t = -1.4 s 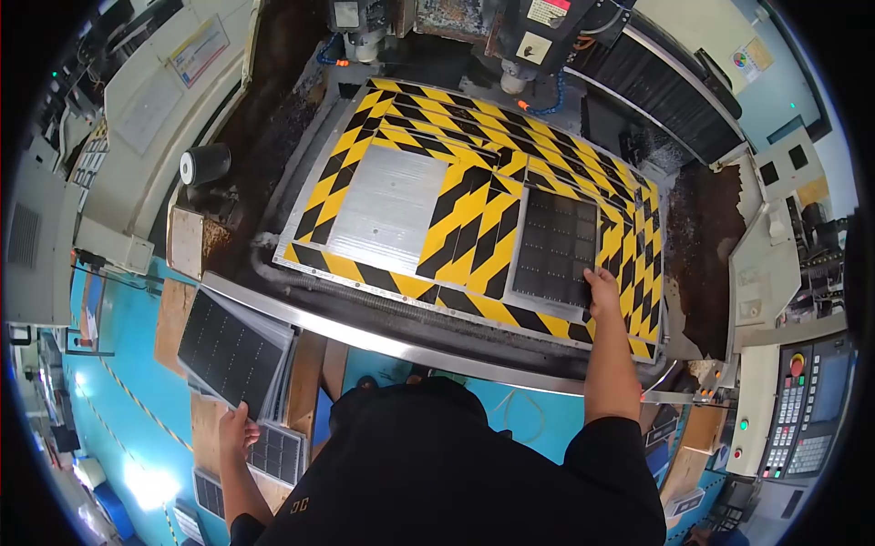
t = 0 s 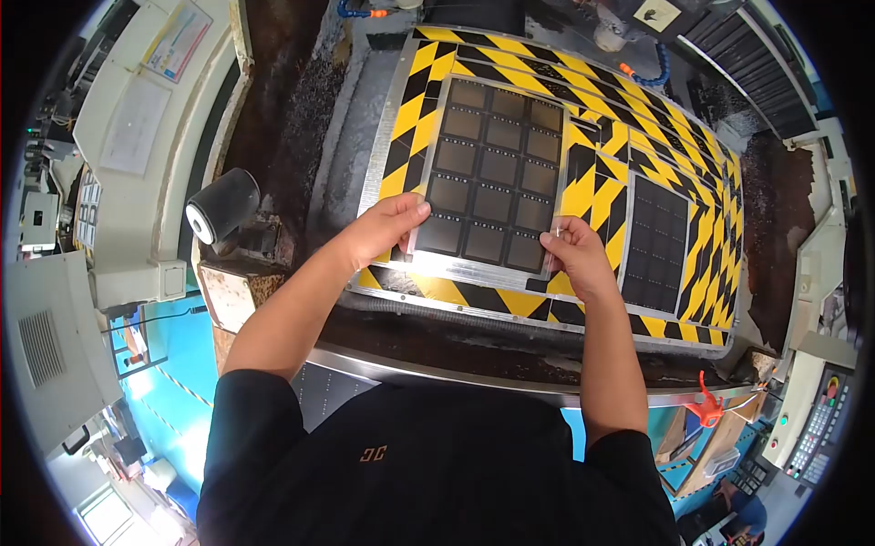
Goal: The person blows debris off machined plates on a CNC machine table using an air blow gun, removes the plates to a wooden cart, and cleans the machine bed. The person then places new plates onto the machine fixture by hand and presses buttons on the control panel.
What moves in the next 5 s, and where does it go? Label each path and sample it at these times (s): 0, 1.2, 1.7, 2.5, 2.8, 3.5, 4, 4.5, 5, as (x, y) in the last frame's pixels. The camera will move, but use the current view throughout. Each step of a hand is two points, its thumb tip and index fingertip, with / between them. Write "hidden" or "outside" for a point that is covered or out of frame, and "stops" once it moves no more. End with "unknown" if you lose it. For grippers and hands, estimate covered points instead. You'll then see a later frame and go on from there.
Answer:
black grid plate: (492, 175) (482, 201) stops
left hand: (428, 213)/(434, 217) (403, 249)/(430, 211) (405, 250)/(429, 211) unknown
right hand: (543, 238)/(547, 231) (517, 251)/(524, 244) (515, 252)/(522, 247) (514, 252)/(522, 248) (514, 252)/(521, 247) (514, 251)/(522, 250) (513, 252)/(521, 252) (513, 252)/(522, 253) (521, 252)/(541, 240)

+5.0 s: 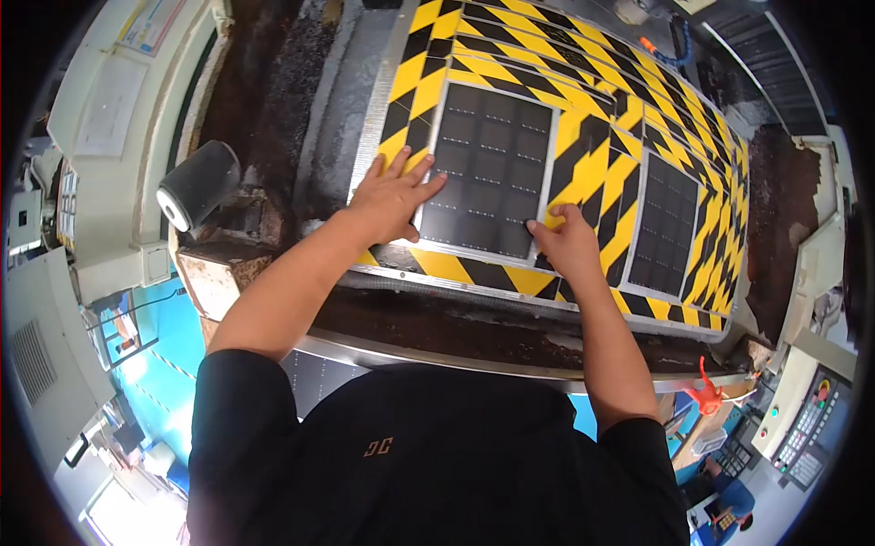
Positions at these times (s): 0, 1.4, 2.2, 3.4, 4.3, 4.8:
black grid plate: (488, 172) (507, 175) stops
left hand: (409, 232)/(441, 177) (623, 274)/(642, 239) (621, 274)/(645, 244) (629, 278)/(647, 244) stops
right hand: (532, 228)/(553, 215) (763, 296)/(750, 283) (684, 273)/(685, 270) unknown

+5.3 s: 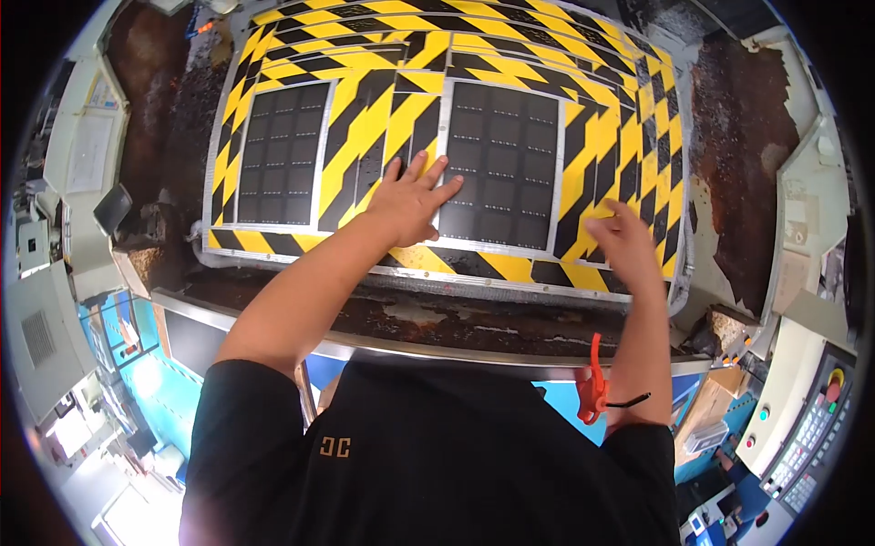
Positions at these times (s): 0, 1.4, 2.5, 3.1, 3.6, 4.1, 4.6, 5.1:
left hand: (430, 229)/(457, 180) (483, 261)/(488, 205) (336, 511)/(331, 500) (369, 537)/(370, 531) outside (286, 528)/(289, 525) (204, 483)/(205, 481) (158, 439)/(161, 437)
right hand: (597, 226)/(613, 209) (562, 407)/(587, 379) (434, 504)/(446, 505) (416, 502)/(423, 496) (323, 515)/(328, 510) (247, 486)/(249, 484) (210, 462)/(213, 455) (132, 367)/(134, 367)

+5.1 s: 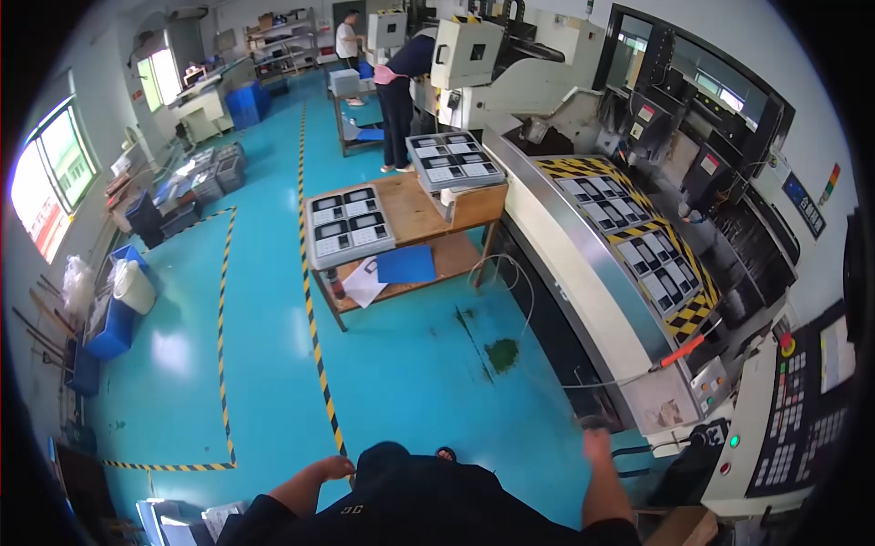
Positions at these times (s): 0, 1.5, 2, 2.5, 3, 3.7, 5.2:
orange air blow gun: (681, 352) (595, 158) (572, 118) (614, 159) (673, 253) (653, 254) (665, 223)
left hand: (353, 473)/(352, 472) (496, 196)/(499, 202) (454, 223)/(450, 232) (474, 219)/(470, 226) (486, 225)/(480, 230) (507, 237)/(501, 243) (504, 243)/(497, 249)
right hand: (587, 436)/(589, 440) (588, 176)/(598, 184) (580, 140)/(591, 139) (618, 175)/(628, 176) (668, 266)/(677, 275) (647, 264)/(657, 272) (655, 238)/(660, 250)

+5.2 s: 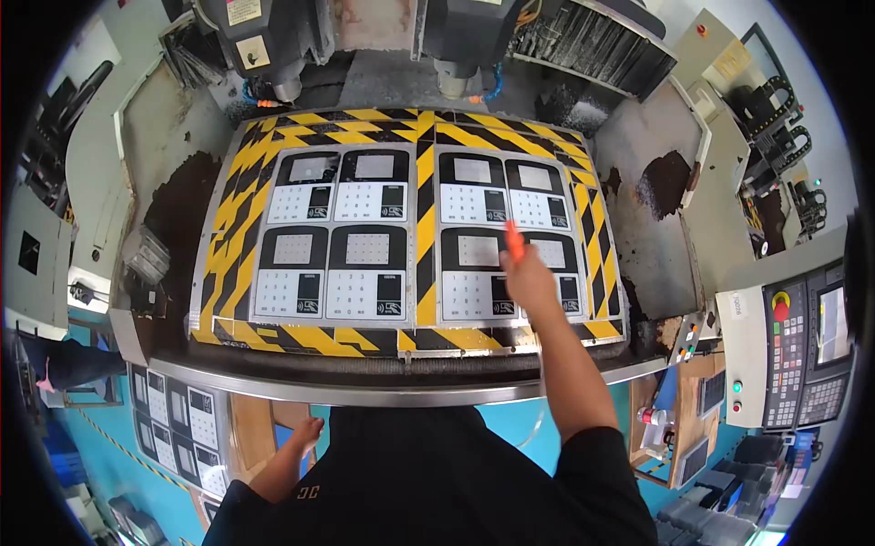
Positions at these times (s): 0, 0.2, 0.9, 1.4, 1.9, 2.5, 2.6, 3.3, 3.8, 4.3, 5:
orange air blow gun: (514, 242) (479, 224) (615, 357) (449, 375) (325, 357) (502, 390) (513, 362) (367, 255) (308, 228) (448, 293) (654, 372)
left hand: (322, 419)/(326, 427) (327, 417)/(330, 424) (335, 405)/(334, 406) (326, 422)/(329, 426) (327, 408)/(329, 411) (327, 404)/(329, 412) (329, 401)/(333, 407) (318, 432)/(325, 438) (313, 434)/(319, 439) (314, 421)/(320, 431) (324, 407)/(329, 418)
right hand: (498, 255)/(516, 256) (484, 242)/(502, 241) (595, 376)/(612, 364) (463, 397)/(471, 371) (345, 378)/(355, 355) (514, 412)/(525, 385) (520, 386)/(532, 360) (372, 284)/(387, 270) (327, 239)/(342, 228) (466, 295)/(482, 285) (676, 353)/(684, 350)

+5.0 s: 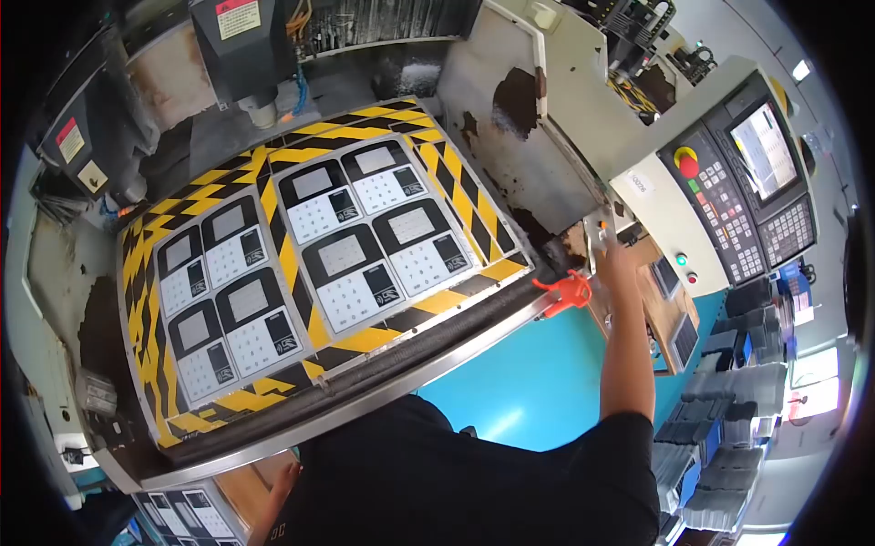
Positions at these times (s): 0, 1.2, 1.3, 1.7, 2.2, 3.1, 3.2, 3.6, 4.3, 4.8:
orange air blow gun: (566, 292) (566, 292) (566, 292) (566, 292) (566, 292) (495, 315) (488, 288) (339, 437) (343, 523) (334, 507)
four-keypad printed plate: (372, 229) (360, 226) (356, 225) (250, 247) (204, 309) outside outside outside outside outside
four-keypad printed plate: (221, 296) (221, 302) (222, 299) (206, 300) (226, 300) outside outside outside hidden hidden
left hand: (294, 456)/(303, 464) (182, 393)/(186, 404) (181, 392)/(185, 403) (171, 387)/(184, 400) (170, 387)/(172, 380) unknown
right hand: (591, 259)/(600, 252) (460, 239)/(465, 242) (461, 227)/(460, 228) (358, 255)/(360, 224) (284, 320)/(287, 312) (438, 368)/(454, 347) (436, 361)/(451, 339) (345, 479)/(340, 461) outside (338, 531)/(348, 513)

